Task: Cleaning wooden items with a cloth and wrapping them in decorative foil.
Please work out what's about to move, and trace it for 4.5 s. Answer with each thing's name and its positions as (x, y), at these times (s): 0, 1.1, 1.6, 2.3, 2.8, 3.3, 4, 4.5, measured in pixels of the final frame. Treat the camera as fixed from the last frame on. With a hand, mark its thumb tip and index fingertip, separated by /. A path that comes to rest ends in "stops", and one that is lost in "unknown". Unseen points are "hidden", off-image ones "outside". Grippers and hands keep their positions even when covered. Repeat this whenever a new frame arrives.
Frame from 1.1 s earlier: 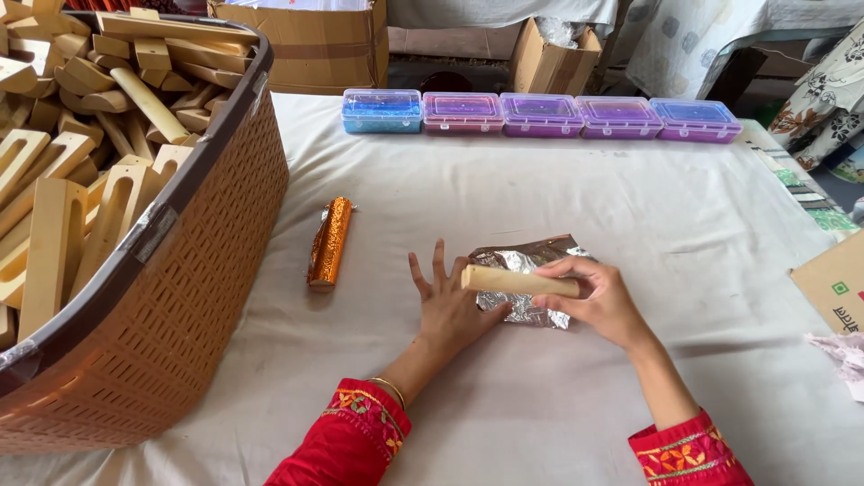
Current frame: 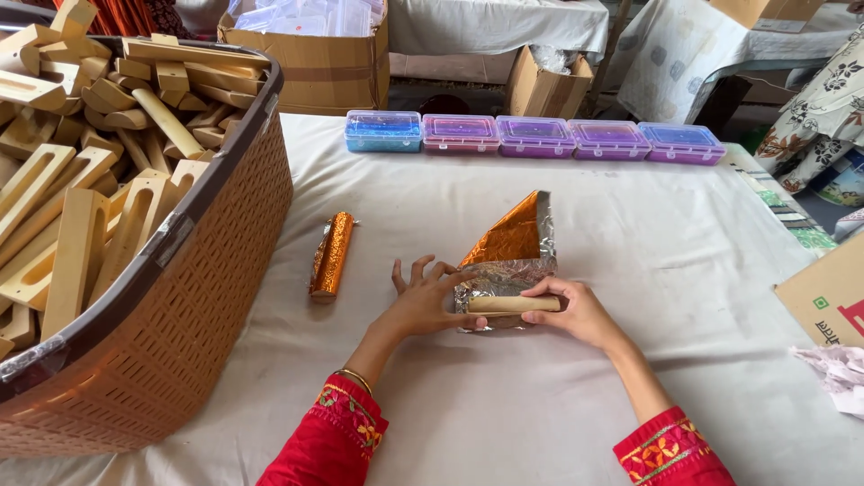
orange and silver foil sheet: (510, 263) (543, 304) (534, 296) (514, 284) (523, 295) (516, 283) stops
left hand: (484, 333)/(472, 279) (485, 308)/(491, 297) (492, 305)/(486, 296) (481, 312)/(483, 298) (482, 310)/(482, 298) (465, 296)/(464, 285) (463, 293)/(463, 284) (475, 300)/(462, 272)
right hand: (524, 319)/(524, 298) (541, 306)/(535, 289) (533, 302)/(527, 290) (520, 300)/(526, 285) (524, 306)/(522, 280) (525, 303)/(528, 285) (532, 291)/(541, 273) (531, 304)/(544, 282)

